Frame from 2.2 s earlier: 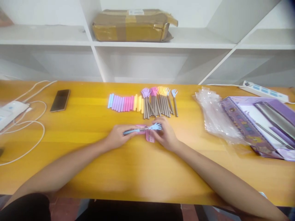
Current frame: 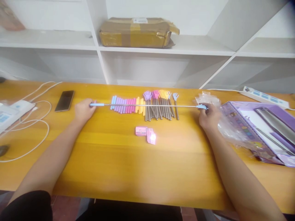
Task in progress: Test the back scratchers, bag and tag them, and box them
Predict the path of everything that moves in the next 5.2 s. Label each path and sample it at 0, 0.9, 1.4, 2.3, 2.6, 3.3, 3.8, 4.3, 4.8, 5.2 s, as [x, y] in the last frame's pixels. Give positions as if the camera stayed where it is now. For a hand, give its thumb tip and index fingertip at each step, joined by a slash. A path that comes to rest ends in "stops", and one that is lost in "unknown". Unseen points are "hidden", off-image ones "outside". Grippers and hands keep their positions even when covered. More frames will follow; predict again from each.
blue telescopic back scratcher: [148, 106] [144, 125] [142, 125] [141, 125] [144, 119] [151, 105] [150, 105] [151, 103] [158, 103] [147, 123]
left hand: [96, 102]/[92, 107] [129, 126]/[130, 123] [132, 127]/[131, 125] [131, 128]/[131, 125] [126, 121]/[126, 119] [99, 105]/[99, 105] [99, 105]/[99, 105] [97, 103]/[98, 104] [101, 105]/[102, 104] [133, 127]/[134, 124]
right hand: [203, 109]/[198, 106] [160, 124]/[156, 119] [153, 127]/[153, 121] [155, 126]/[155, 123] [166, 119]/[164, 119] [204, 109]/[200, 109] [204, 108]/[200, 110] [205, 108]/[203, 111] [217, 107]/[212, 108] [162, 124]/[161, 126]

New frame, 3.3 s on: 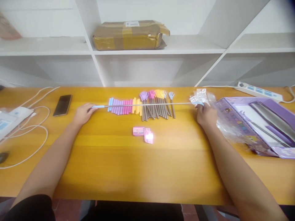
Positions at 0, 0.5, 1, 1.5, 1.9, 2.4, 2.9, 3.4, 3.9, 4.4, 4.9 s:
blue telescopic back scratcher: [147, 105] [147, 105] [147, 104] [154, 104] [144, 124] [142, 123] [142, 123] [152, 103] [151, 103] [152, 104] [155, 103]
left hand: [97, 108]/[97, 108] [96, 108]/[97, 108] [95, 106]/[95, 107] [98, 108]/[99, 107] [130, 128]/[131, 125] [129, 128]/[131, 125] [129, 127]/[130, 125] [94, 106]/[94, 107] stops
right hand: [200, 106]/[196, 107] [200, 106]/[196, 108] [201, 106]/[199, 108] [211, 104]/[208, 105] [159, 123]/[158, 125] [156, 123]/[159, 126] [155, 122]/[158, 125] [207, 105]/[204, 108] [206, 105]/[203, 108] [207, 105]/[203, 109] [212, 104]/[208, 108]

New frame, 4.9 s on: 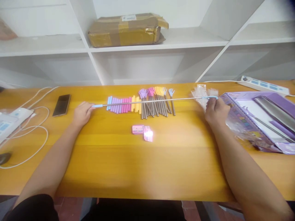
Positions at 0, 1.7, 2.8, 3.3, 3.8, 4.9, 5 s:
blue telescopic back scratcher: [153, 101] [141, 125] [142, 131] [144, 134] [164, 126] [148, 128] [148, 129]
clear plastic bag: hidden hidden [103, 166] [111, 165] [114, 129] [119, 134] [119, 134]
left hand: [93, 107]/[95, 107] [129, 129]/[130, 130] [138, 149]/[144, 143] [139, 154]/[137, 156] [120, 119]/[119, 125] unknown

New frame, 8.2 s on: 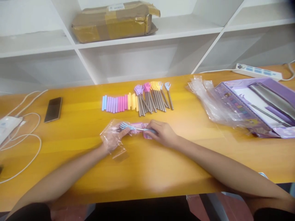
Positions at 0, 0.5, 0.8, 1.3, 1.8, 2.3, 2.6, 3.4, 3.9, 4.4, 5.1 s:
blue telescopic back scratcher: [138, 129] [131, 123] [130, 127] [125, 126] [114, 136] [111, 140] [119, 124] [125, 128] stops
clear plastic bag: [114, 134] [107, 129] [108, 130] [111, 124] [105, 134] [100, 140] [117, 125] [122, 124] [123, 124] [124, 121] [121, 119]
right hand: [145, 132]/[147, 132] [147, 129]/[148, 133] [147, 131]/[147, 135] [148, 132]/[146, 136] [143, 143]/[147, 140] [142, 138]/[148, 141] [149, 137]/[147, 136] [142, 154]/[141, 149] [141, 155]/[140, 152] [140, 148]/[139, 139] [142, 146]/[139, 135]

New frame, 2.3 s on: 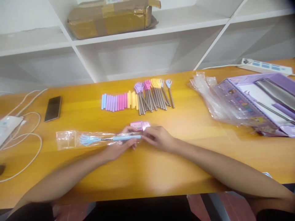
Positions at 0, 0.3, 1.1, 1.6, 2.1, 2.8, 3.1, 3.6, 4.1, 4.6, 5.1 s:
blue telescopic back scratcher: [111, 139] [118, 123] [125, 127] [126, 128] [129, 127] [127, 127] [126, 128] [132, 127] [134, 127] [132, 124] [135, 123]
clear plastic bag: [99, 139] [116, 124] [121, 123] [122, 123] [123, 119] [120, 118] [119, 117] [127, 116] [129, 114] [130, 117] [133, 115]
left hand: [135, 139]/[136, 134] [127, 126]/[126, 126] [134, 137]/[135, 135] [136, 142]/[137, 139] [140, 151]/[142, 140] [138, 147]/[140, 139] [139, 149]/[140, 141] [138, 150]/[140, 138] [139, 149]/[142, 140] [137, 145]/[139, 136] [138, 144]/[137, 136]
right hand: [142, 137]/[148, 140] [148, 136]/[146, 135] [142, 153]/[140, 149] [140, 155]/[139, 151] [139, 148]/[139, 138] [142, 145]/[138, 134] [140, 149]/[140, 136] [141, 149]/[144, 147] [141, 150]/[142, 147] [143, 147]/[144, 146] [139, 146]/[143, 148]

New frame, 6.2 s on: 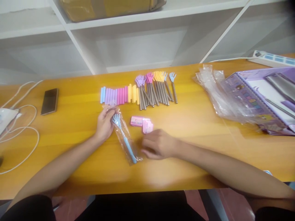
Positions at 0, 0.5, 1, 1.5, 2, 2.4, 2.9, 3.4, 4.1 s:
blue telescopic back scratcher: [125, 138] [129, 146] [128, 151] [132, 159] [136, 167] [136, 170] [138, 170] [135, 173] [137, 171]
clear plastic bag: [124, 136] [128, 141] [127, 147] [132, 158] [136, 166] [136, 169] [138, 169] [135, 171] [137, 169]
pink paper tag: [147, 126] [146, 126] [146, 123] [145, 123] [142, 128] [144, 136] [144, 132] [150, 122] [147, 121]
left hand: [113, 109]/[114, 108] [119, 113]/[119, 115] [119, 114]/[121, 120] [131, 124]/[134, 123] [136, 136]/[139, 131] [137, 138]/[140, 130] [137, 140]/[138, 117] [136, 142]/[144, 124] [134, 136]/[145, 123]
right hand: [143, 148]/[147, 148] [147, 129]/[152, 122] [149, 121]/[152, 117] [151, 130]/[151, 129] [147, 133]/[145, 134] [147, 141]/[146, 142] [148, 136]/[141, 136] [149, 124]/[151, 124] [149, 122]/[152, 121]

